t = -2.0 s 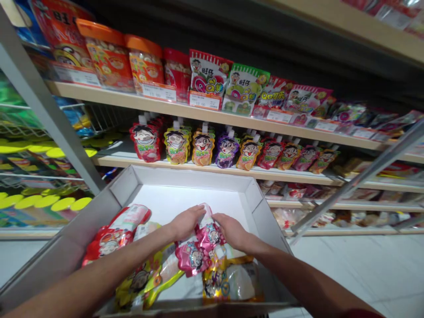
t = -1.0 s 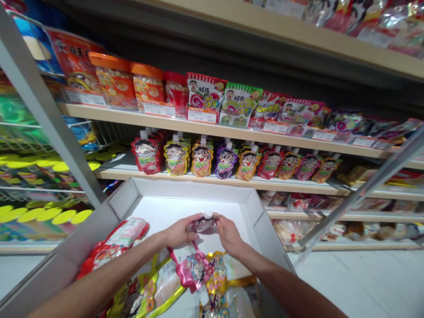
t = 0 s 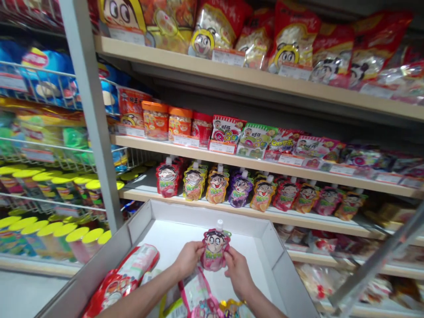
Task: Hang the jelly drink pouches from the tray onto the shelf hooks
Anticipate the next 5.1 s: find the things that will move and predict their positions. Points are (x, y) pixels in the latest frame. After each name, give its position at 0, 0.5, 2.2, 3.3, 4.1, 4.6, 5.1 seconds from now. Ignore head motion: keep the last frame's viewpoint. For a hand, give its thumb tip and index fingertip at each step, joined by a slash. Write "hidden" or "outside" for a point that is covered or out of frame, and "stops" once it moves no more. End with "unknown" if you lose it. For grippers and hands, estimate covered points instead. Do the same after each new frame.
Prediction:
pink jelly drink pouch: (215, 248) (215, 239) (242, 224) (267, 192) (264, 189) stops
orange jelly drink pouch: (232, 310) (232, 310) (232, 310) hidden hidden outside outside
left hand: (209, 250)/(213, 255) (210, 237)/(209, 242) (232, 220)/(234, 226) (259, 196)/(258, 194) unknown
right hand: (225, 251)/(219, 252) (224, 238)/(220, 242) (250, 224)/(244, 224) unknown

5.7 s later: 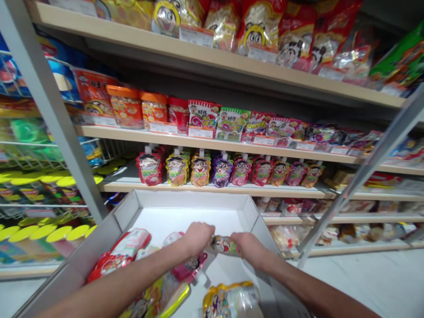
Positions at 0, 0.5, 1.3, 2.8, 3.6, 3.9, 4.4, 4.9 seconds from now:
orange jelly drink pouch: (225, 246) (215, 219) (202, 183) (202, 169) stops
pink jelly drink pouch: (188, 264) (188, 264) (188, 264) (188, 264) (189, 264) (189, 261) (195, 245) (188, 229)
left hand: (207, 235)/(209, 238) (207, 208)/(207, 212) (198, 188)/(196, 187) unknown
right hand: (236, 246)/(233, 248) (224, 215)/(219, 219) (213, 186)/(209, 190) (209, 174)/(206, 176) (195, 253)/(186, 253) (193, 255)/(185, 256) (205, 228)/(200, 231) (197, 225)/(194, 227)

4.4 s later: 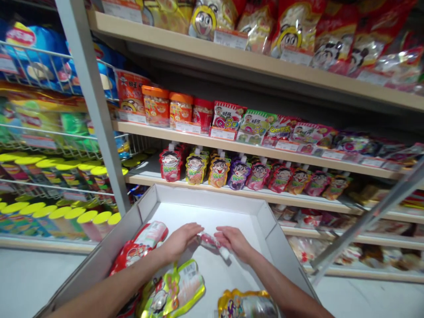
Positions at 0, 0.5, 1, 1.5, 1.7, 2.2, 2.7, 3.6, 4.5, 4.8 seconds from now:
pink jelly drink pouch: (212, 243) (207, 226) (222, 223) (260, 180) (260, 176) stops
orange jelly drink pouch: (245, 306) (245, 306) (245, 306) hidden hidden hidden (249, 310) (231, 227) (222, 218) (221, 218)
left hand: (198, 236)/(206, 230) (203, 223)/(207, 228) (219, 222)/(217, 228) (252, 186)/(253, 186) (257, 183)/(254, 182) (254, 187)/(253, 181) (245, 295)/(245, 283) (220, 223)/(217, 220) (215, 217)/(216, 216) (214, 217)/(214, 217)
right hand: (222, 228)/(216, 229) (215, 224)/(211, 225) (231, 217)/(226, 219) (268, 180)/(264, 181) (268, 177)/(263, 178) (269, 176)/(266, 176) (251, 283)/(244, 275) (231, 234)/(228, 225) (225, 220)/(224, 218) (225, 219)/(223, 217)

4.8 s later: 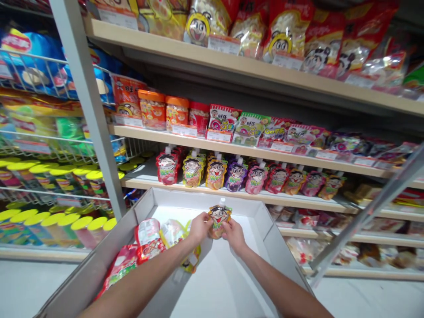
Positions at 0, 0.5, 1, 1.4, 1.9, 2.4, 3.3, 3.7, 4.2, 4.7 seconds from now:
orange jelly drink pouch: (219, 220) (216, 176) stops
yellow jelly drink pouch: (191, 254) (191, 254) (191, 254) (191, 254) (190, 247) (190, 248) (203, 224) (205, 221) (188, 176) (191, 172)
left hand: (212, 220)/(212, 219) (209, 178)/(209, 177) (210, 179)/(207, 174) (195, 217)/(198, 207) (186, 236)/(189, 240) (185, 239)/(186, 243) (188, 236)/(194, 224) (193, 223)/(196, 228) (178, 181)/(182, 182) (183, 179)/(184, 175)
right hand: (222, 221)/(220, 219) (220, 180)/(217, 180) (220, 177)/(218, 177) (213, 214)/(211, 202) (204, 245)/(196, 234) (200, 247)/(191, 242) (213, 220)/(212, 219) (209, 221)/(209, 224) (196, 181)/(196, 186) unknown

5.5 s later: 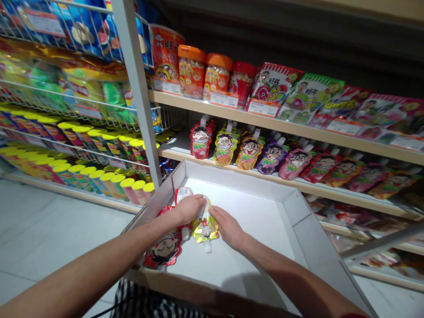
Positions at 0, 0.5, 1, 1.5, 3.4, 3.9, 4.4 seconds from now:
yellow jelly drink pouch: (205, 223) (207, 210) (215, 199) (217, 183) (225, 147) stops
red jelly drink pouch: (184, 201) (184, 201) (184, 201) (184, 201) (187, 205) (197, 195) (194, 187)
left hand: (198, 210)/(207, 206) (196, 209)/(208, 199) (211, 192)/(212, 198) (210, 182)/(213, 187) (183, 209)/(193, 201) (199, 192)/(200, 194) (198, 189)/(196, 189)
right hand: (215, 222)/(207, 211) (219, 213)/(209, 206) (222, 196)/(218, 197) (225, 180)/(221, 185) (199, 220)/(191, 211) (219, 180)/(215, 174) unknown

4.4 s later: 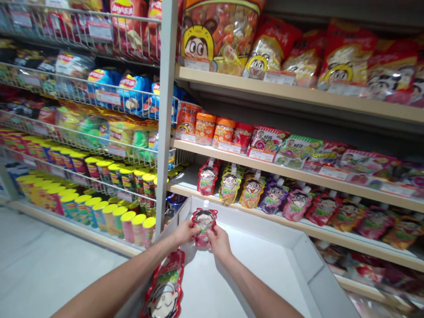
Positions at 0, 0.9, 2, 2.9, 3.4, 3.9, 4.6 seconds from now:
red jelly drink pouch: (203, 227) (206, 179) (207, 179) (207, 179) (207, 179) (207, 179) hidden
red jelly drink pouch: (166, 289) (166, 289) (165, 292) (198, 266) (206, 258) (225, 241) (205, 181)
left hand: (204, 228)/(202, 229) (201, 184)/(199, 179) (179, 250)/(184, 251) (214, 247)/(213, 247) (209, 247)/(207, 249) (220, 244)/(219, 246) (198, 184)/(200, 187)

